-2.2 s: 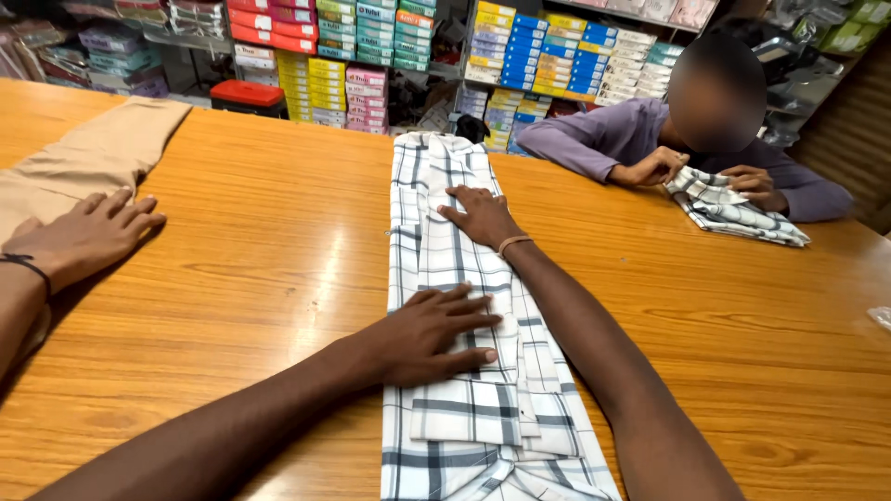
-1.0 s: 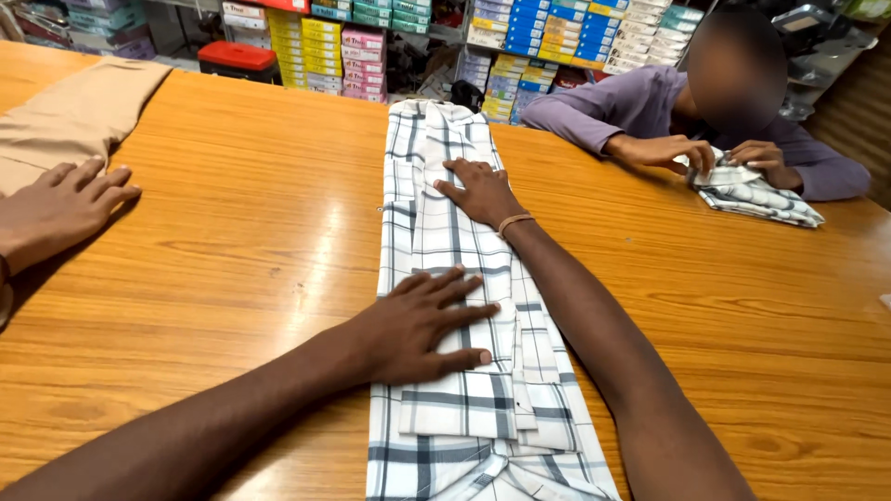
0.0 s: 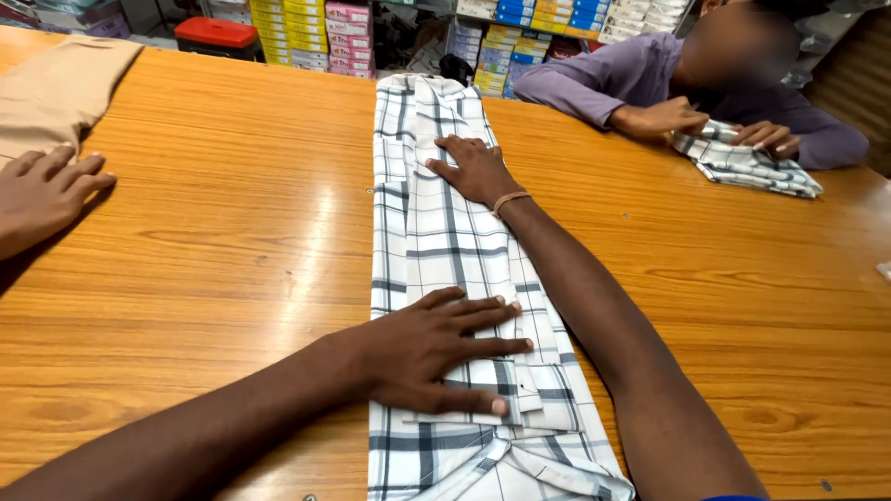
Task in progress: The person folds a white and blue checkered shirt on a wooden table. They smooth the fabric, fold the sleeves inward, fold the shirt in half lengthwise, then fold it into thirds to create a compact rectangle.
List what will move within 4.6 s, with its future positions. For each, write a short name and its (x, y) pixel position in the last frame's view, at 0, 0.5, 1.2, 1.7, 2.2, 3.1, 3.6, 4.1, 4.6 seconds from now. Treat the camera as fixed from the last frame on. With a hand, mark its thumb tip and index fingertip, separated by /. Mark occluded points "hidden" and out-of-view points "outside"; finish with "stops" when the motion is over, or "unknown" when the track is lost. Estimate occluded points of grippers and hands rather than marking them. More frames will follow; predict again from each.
left hand: (499, 411)/(529, 347) (494, 376)/(535, 363) (496, 437)/(546, 395) (489, 388)/(514, 322) (506, 354)/(526, 320) (494, 485)/(553, 413) (472, 329)/(489, 279) (471, 333)/(488, 291) (475, 347)/(491, 295)

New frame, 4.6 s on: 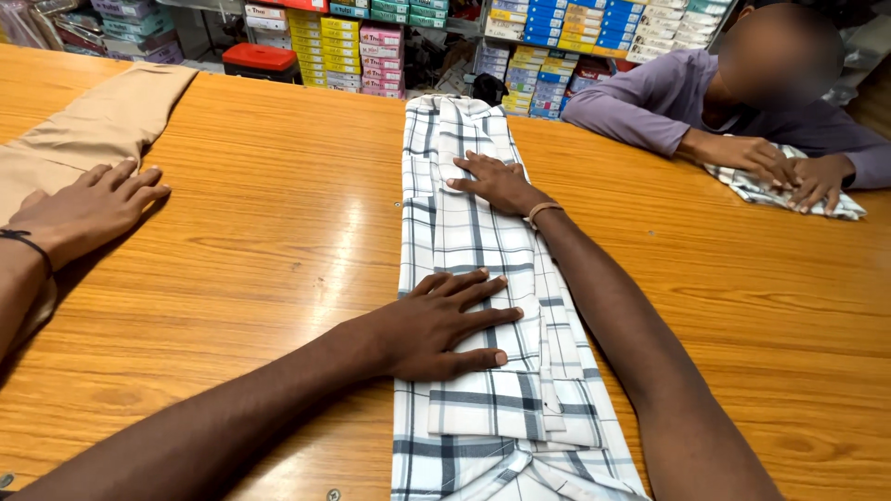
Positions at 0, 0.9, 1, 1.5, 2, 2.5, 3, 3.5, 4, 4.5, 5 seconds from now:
left hand: (503, 359)/(519, 311) (506, 356)/(519, 313) (506, 361)/(525, 316) (527, 407)/(572, 363) (524, 396)/(553, 354) (539, 420)/(563, 356) (531, 402)/(548, 352) (535, 403)/(549, 351) (539, 413)/(553, 351) (528, 397)/(538, 333) (518, 486)/(575, 402)
right hand: (452, 187)/(455, 163) (452, 191)/(458, 164) (452, 192)/(458, 165) (454, 192)/(459, 167) (452, 192)/(453, 170) (447, 188)/(447, 169) (454, 186)/(455, 166) (454, 187)/(436, 163) stops

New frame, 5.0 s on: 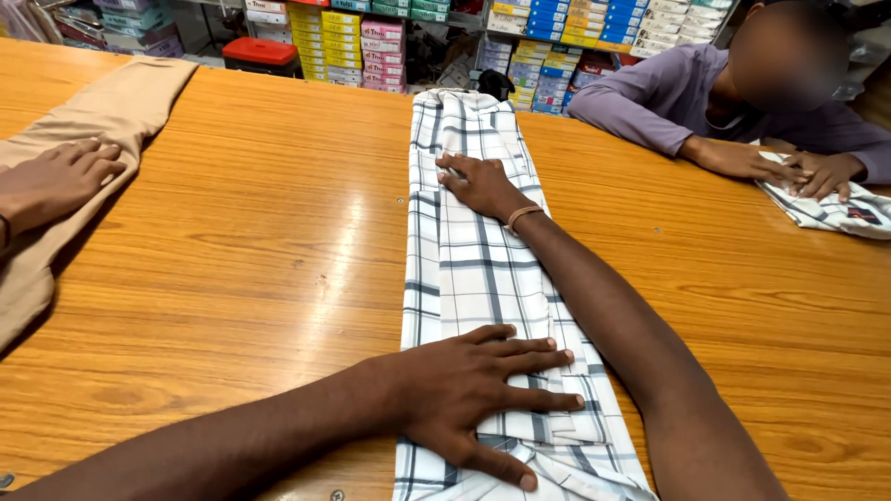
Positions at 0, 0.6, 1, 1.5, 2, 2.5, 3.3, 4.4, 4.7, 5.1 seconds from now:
left hand: (522, 489)/(579, 401) (525, 381)/(539, 326) (527, 391)/(539, 323) (526, 398)/(538, 330) (527, 398)/(537, 329) (524, 400)/(537, 329) (525, 408)/(545, 339) outside/(588, 414) outside/(589, 429) (518, 395)/(544, 334)
right hand: (440, 178)/(437, 163) (447, 174)/(453, 163) (437, 180)/(443, 160) (439, 186)/(450, 156) (449, 174)/(461, 152) (452, 174)/(462, 154) (461, 176)/(470, 162) (448, 176)/(450, 163) stops

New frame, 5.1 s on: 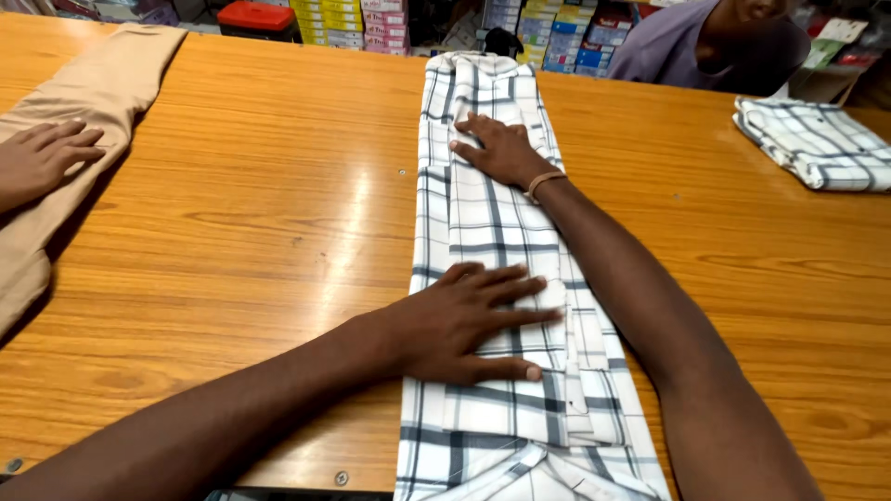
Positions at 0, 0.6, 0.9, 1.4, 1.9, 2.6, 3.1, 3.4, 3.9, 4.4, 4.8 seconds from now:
left hand: (531, 377)/(559, 312) (565, 417)/(601, 369) (520, 351)/(541, 298) (536, 364)/(557, 315) (523, 356)/(548, 305) (527, 333)/(547, 277) (548, 454)/(587, 375) (577, 423)/(606, 383) (549, 429)/(577, 347) (545, 390)/(579, 319) (536, 422)/(562, 338)
right hand: (452, 146)/(457, 126) (453, 155)/(458, 135) (449, 151)/(456, 127) (451, 158)/(461, 130) (450, 162)/(458, 128) (456, 160)/(464, 128) (453, 158)/(461, 130) stops

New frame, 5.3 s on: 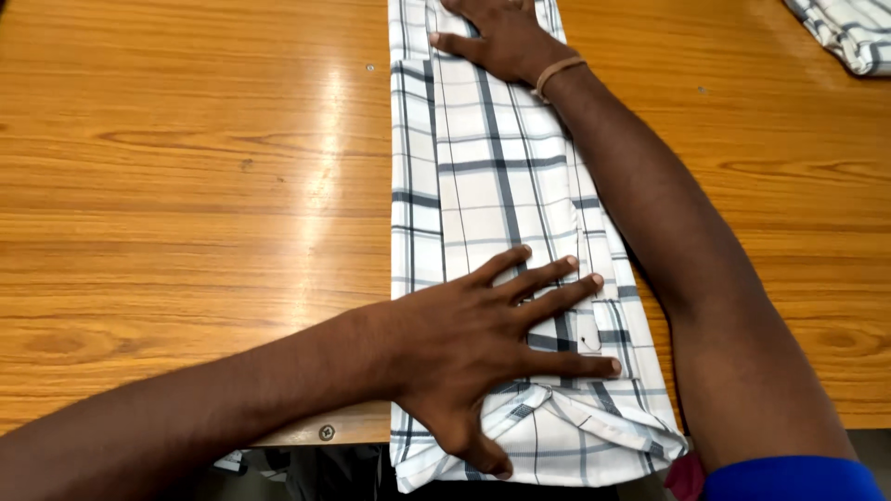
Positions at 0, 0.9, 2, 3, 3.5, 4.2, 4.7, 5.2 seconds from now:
white and blue checkered shirt: (493, 174) (493, 174) (493, 174) (526, 134) (524, 110) (520, 127) (512, 120) (512, 120)
left hand: (503, 482)/(614, 369) (534, 303)/(550, 228) (443, 373)/(552, 231) (487, 142)/(517, 162) (510, 173)/(500, 127) (474, 139)/(414, 48) (515, 175)/(515, 61) (549, 281)/(532, 157)
right hand: (435, 46)/(448, 5) (443, 101)/(458, 66) (581, 212)/(548, 183) (707, 204)/(614, 204) (609, 220)/(583, 185) (626, 152)/(628, 92) (630, 148)/(713, 28) (543, 236)/(560, 146)

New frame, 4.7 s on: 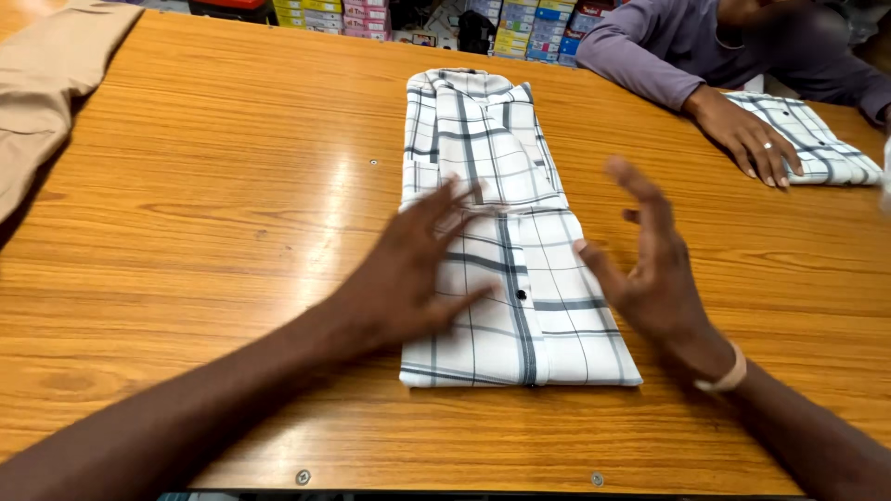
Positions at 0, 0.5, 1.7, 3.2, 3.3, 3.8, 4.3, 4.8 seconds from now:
left hand: (485, 269)/(482, 182) (518, 358)/(503, 250) (516, 340)/(528, 251) (500, 318)/(482, 246) (487, 300)/(464, 234) (499, 304)/(481, 237) (488, 305)/(470, 239) (487, 306)/(487, 253)
right hand: (582, 244)/(632, 159) (514, 317)/(527, 239) (524, 337)/(525, 252) (535, 300)/(527, 250) (547, 291)/(540, 245) (542, 282)/(537, 228) (533, 300)/(532, 241) (498, 300)/(500, 236)

